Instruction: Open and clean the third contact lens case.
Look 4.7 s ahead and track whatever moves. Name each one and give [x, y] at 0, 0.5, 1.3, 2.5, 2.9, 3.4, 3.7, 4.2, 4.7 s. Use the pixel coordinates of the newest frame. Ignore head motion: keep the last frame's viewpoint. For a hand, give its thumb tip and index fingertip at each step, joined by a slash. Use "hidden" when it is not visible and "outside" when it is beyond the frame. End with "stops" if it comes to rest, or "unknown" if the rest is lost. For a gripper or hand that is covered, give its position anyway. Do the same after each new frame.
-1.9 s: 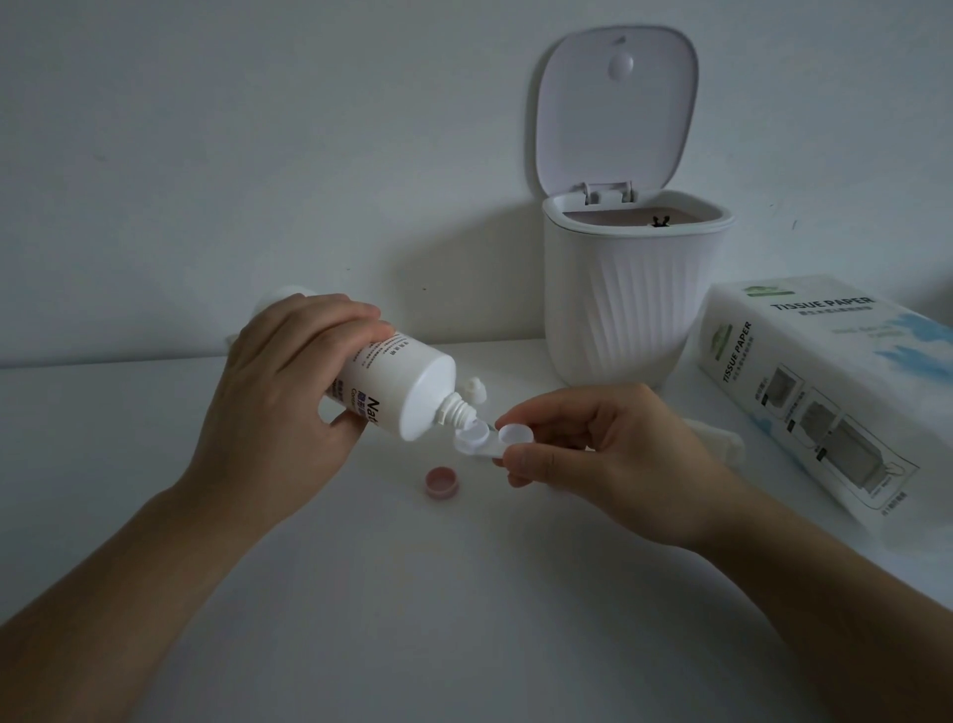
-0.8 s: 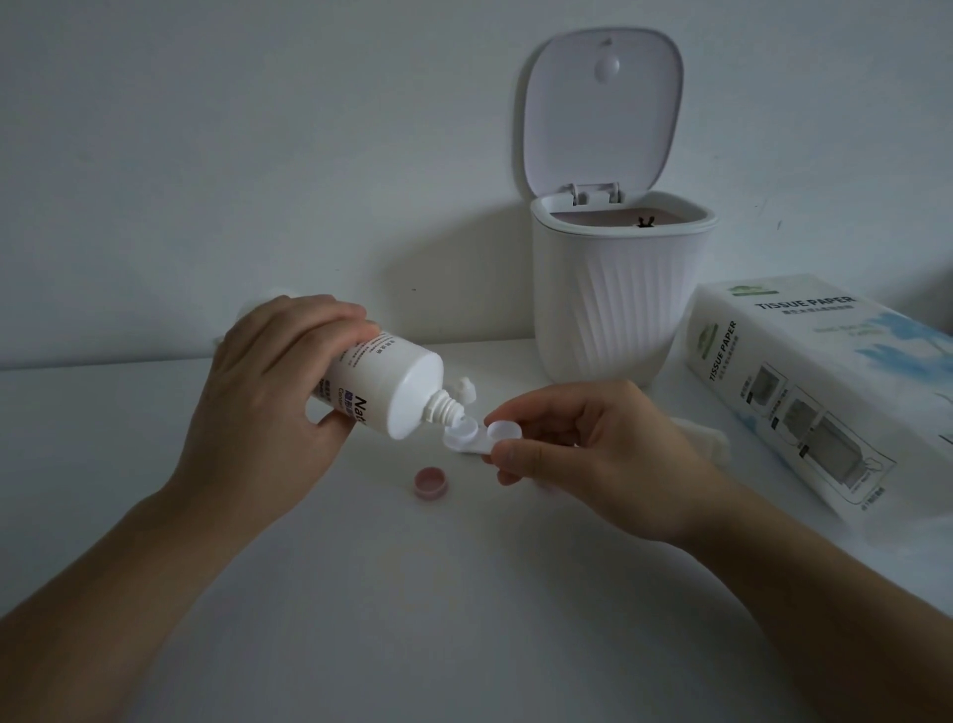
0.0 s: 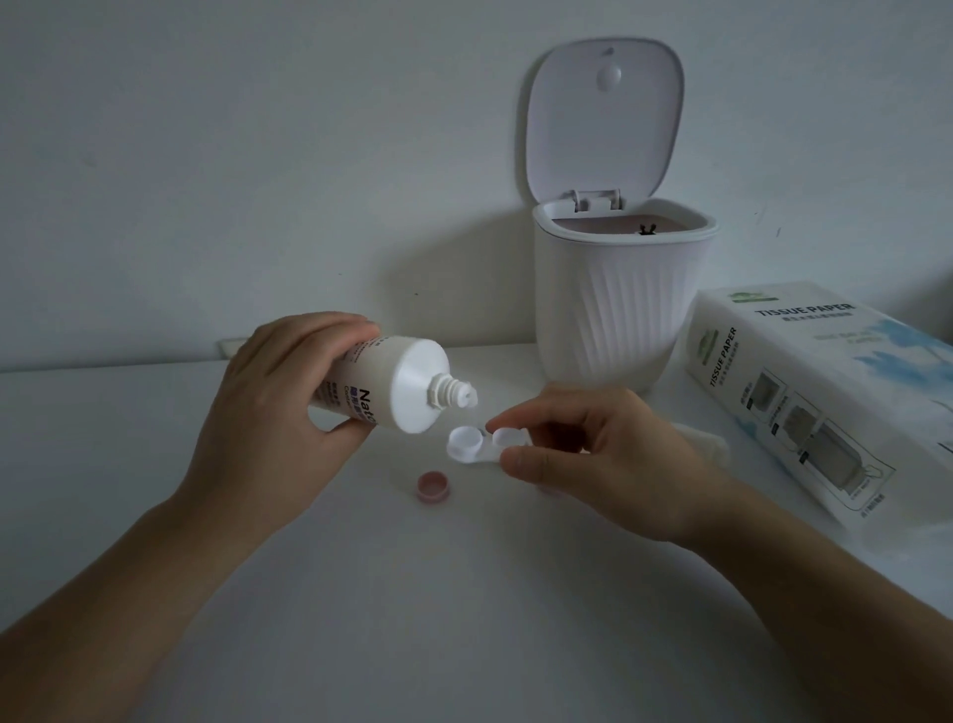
white lens solution bottle: [366, 377] [338, 361] [327, 358] [339, 374] [357, 388] [372, 400] stops
translucent base of pink lens case: [487, 446] [484, 498] [491, 524] [455, 527] [471, 477] [490, 450] [489, 455] stops
left hand: [367, 416]/[369, 334] [372, 409]/[338, 323] [373, 402]/[325, 319] [377, 419]/[347, 334] [376, 429]/[362, 349] [374, 427]/[380, 354] stops
right hand: [503, 457]/[490, 434] [503, 501]/[476, 463] [516, 523]/[526, 489] [460, 554]/[469, 520] [483, 494]/[481, 468] [497, 463]/[499, 456] stops

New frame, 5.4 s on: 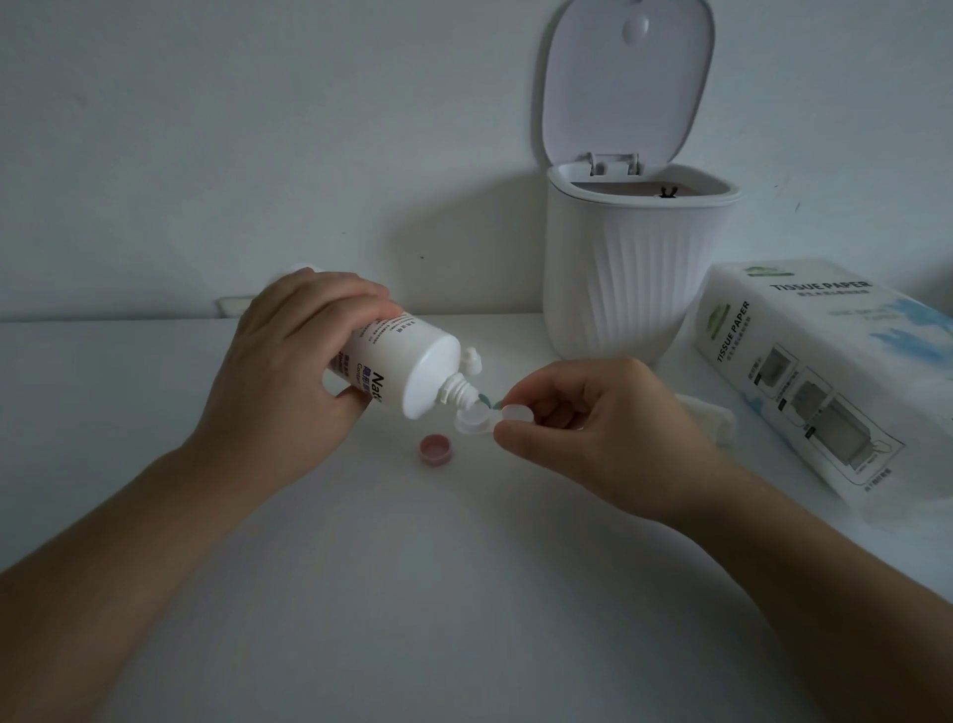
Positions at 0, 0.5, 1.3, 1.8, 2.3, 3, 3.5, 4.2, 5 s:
white lens solution bottle: [375, 352] [373, 339] [343, 321] [331, 308] stops
translucent base of pink lens case: [494, 419] [497, 413] [497, 415] [498, 413] [492, 417] [465, 426] stops
pink lens case cap: hidden hidden hidden hidden hidden [542, 432] [524, 428] [491, 420] [494, 425]
left hand: [359, 370]/[383, 310] [383, 384]/[370, 299] [371, 348]/[339, 294] [362, 330]/[271, 229] [469, 441]/[470, 373] [457, 441]/[464, 416] [463, 452]/[471, 423] [463, 449]/[471, 418] [482, 447]/[475, 415]
right hand: [499, 427]/[507, 422] [502, 422]/[509, 417] [504, 421]/[509, 415] [503, 422]/[509, 414] [500, 429]/[494, 412] [524, 443]/[540, 414] [523, 403]/[515, 385] [492, 434]/[476, 399] [494, 434]/[474, 401]

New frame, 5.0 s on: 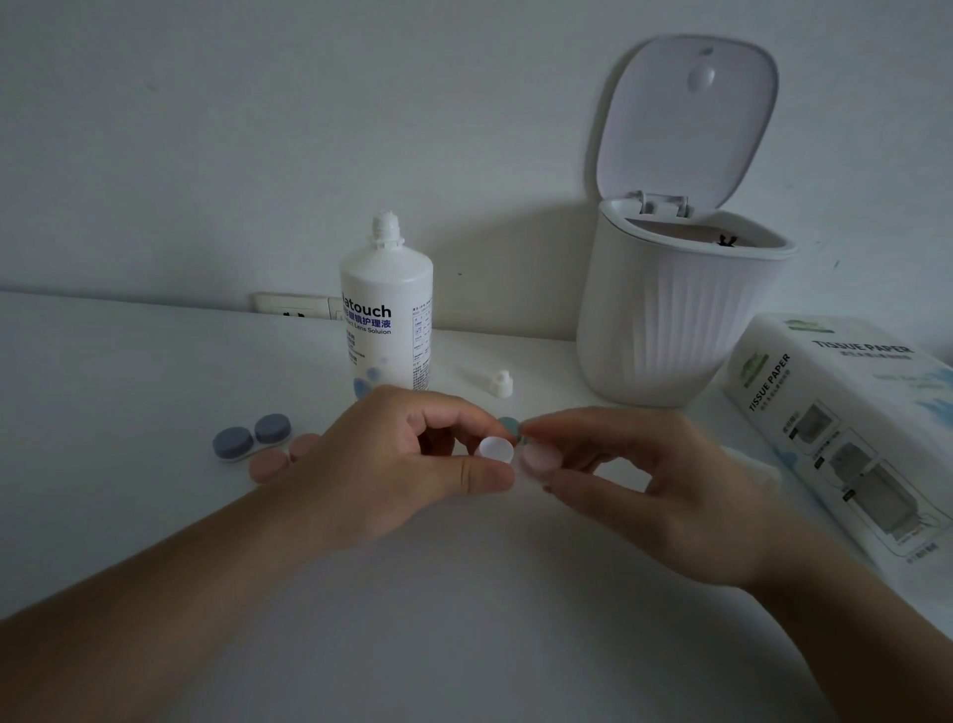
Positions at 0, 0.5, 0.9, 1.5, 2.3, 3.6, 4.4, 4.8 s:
left hand: [532, 479]/[522, 445] [518, 471]/[520, 440] [514, 469]/[517, 438] [517, 469]/[512, 434] [516, 480]/[515, 422] [531, 459]/[507, 428] [523, 446]/[495, 423] [528, 465]/[514, 436]
right hand: [542, 467]/[520, 429] [527, 469]/[531, 451] [522, 478]/[533, 439] [528, 471]/[516, 438] [534, 460]/[532, 442] [534, 468]/[534, 453] [533, 458]/[535, 449] [529, 472]/[531, 453]

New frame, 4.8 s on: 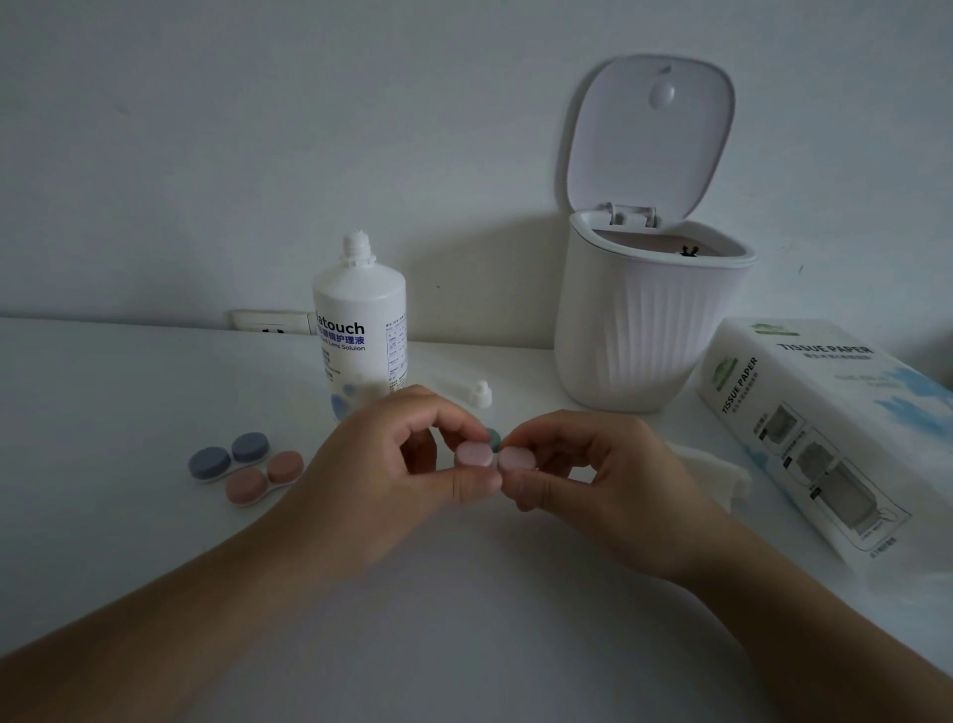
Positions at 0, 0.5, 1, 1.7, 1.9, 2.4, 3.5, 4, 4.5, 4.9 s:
translucent base of pink lens case: [496, 467] [490, 482] [496, 472] [497, 467] [499, 467] [497, 470] [497, 472] [495, 474] [490, 484] [478, 489]
pink lens case cap: [474, 455] [470, 470] [474, 460] [476, 455] [479, 455] [476, 458] [475, 461] [474, 464] [467, 475] [460, 481]
pink lens case cap: [517, 459] [511, 472] [517, 463] [518, 460] [520, 457] [518, 458] [519, 460] [516, 463] [510, 477] [497, 481]
left hand: [502, 476]/[488, 448] [517, 520]/[468, 458] [494, 493]/[490, 445] [493, 479]/[496, 413] [493, 468]/[503, 405] [505, 489]/[492, 419] [495, 489]/[495, 418] [494, 496]/[482, 478] [485, 502]/[485, 476] [473, 501]/[474, 478]

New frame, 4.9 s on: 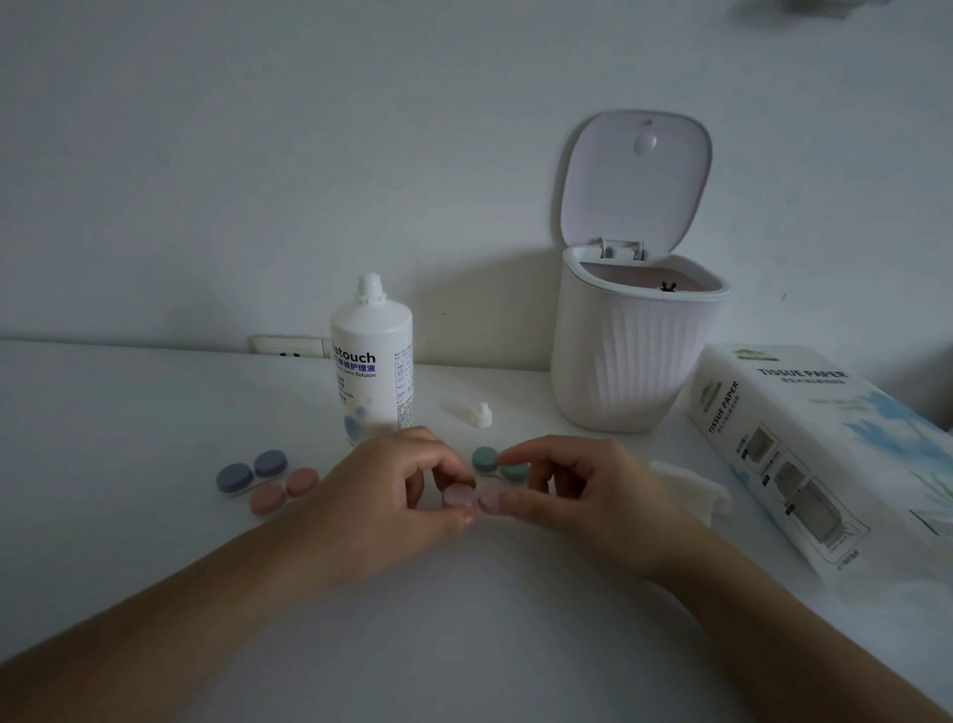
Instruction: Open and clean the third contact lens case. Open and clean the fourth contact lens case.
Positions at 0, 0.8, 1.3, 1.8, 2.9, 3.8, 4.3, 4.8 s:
translucent base of pink lens case: [476, 504] [331, 516] [315, 509] hidden [316, 508] stops
pink lens case cap: [460, 496] [311, 509] [296, 505] stops
pink lens case cap: [493, 496] [348, 502] [332, 493] hidden [333, 491] stops
translucent base of green lens case: [499, 473] [498, 471] [498, 488] [494, 503] [489, 540] stops
green lens case cap: [484, 458] [484, 459] [482, 476] [476, 493] [469, 530] stops
green lens case cap: [514, 470] [513, 466] [515, 481] [510, 495] [507, 531] [508, 531] [510, 531] [518, 508]
left hand: [472, 515]/[473, 493] [326, 528]/[323, 519] [333, 524]/[324, 498] [498, 509]/[488, 468] [489, 558]/[480, 523] stops
right hand: [496, 501]/[494, 466] [505, 478]/[513, 457] [512, 493]/[521, 477] [498, 510]/[509, 493] [500, 547]/[485, 505] [495, 547]/[500, 520] [507, 551]/[485, 511] [512, 521]/[494, 499]

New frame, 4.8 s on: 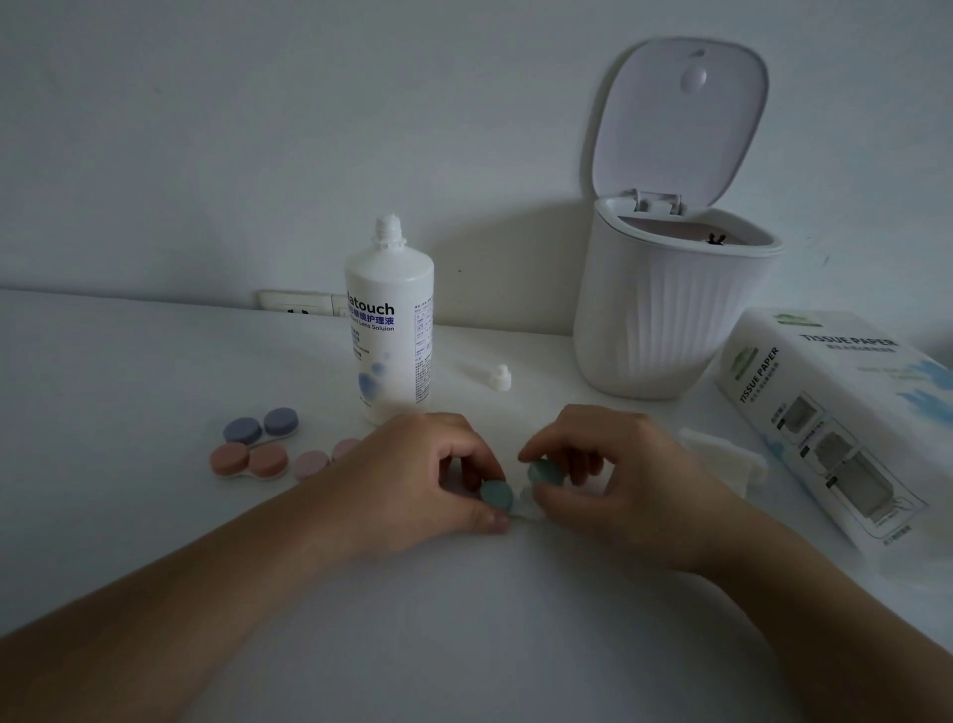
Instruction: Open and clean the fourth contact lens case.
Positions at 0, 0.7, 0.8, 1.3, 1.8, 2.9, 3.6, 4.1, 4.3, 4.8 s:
green lens case cap: [496, 495] [495, 493] [495, 491] [494, 491] [495, 493] [499, 496] [499, 492] [498, 493] [497, 488] [471, 448]
green lens case cap: [545, 473] [561, 439] [564, 443] [565, 435] stops
left hand: [512, 524]/[503, 487] [506, 523]/[502, 490] [507, 520]/[506, 488] [510, 518]/[514, 481] [517, 514]/[501, 487] [488, 512]/[525, 470] [515, 517]/[524, 456] [487, 505]/[526, 464] [513, 506]/[526, 464] [483, 460]/[467, 444]
right hand: [538, 486]/[519, 463] [561, 448]/[545, 412] [551, 459]/[542, 435] [519, 512]/[514, 485] [520, 510]/[526, 494] stops

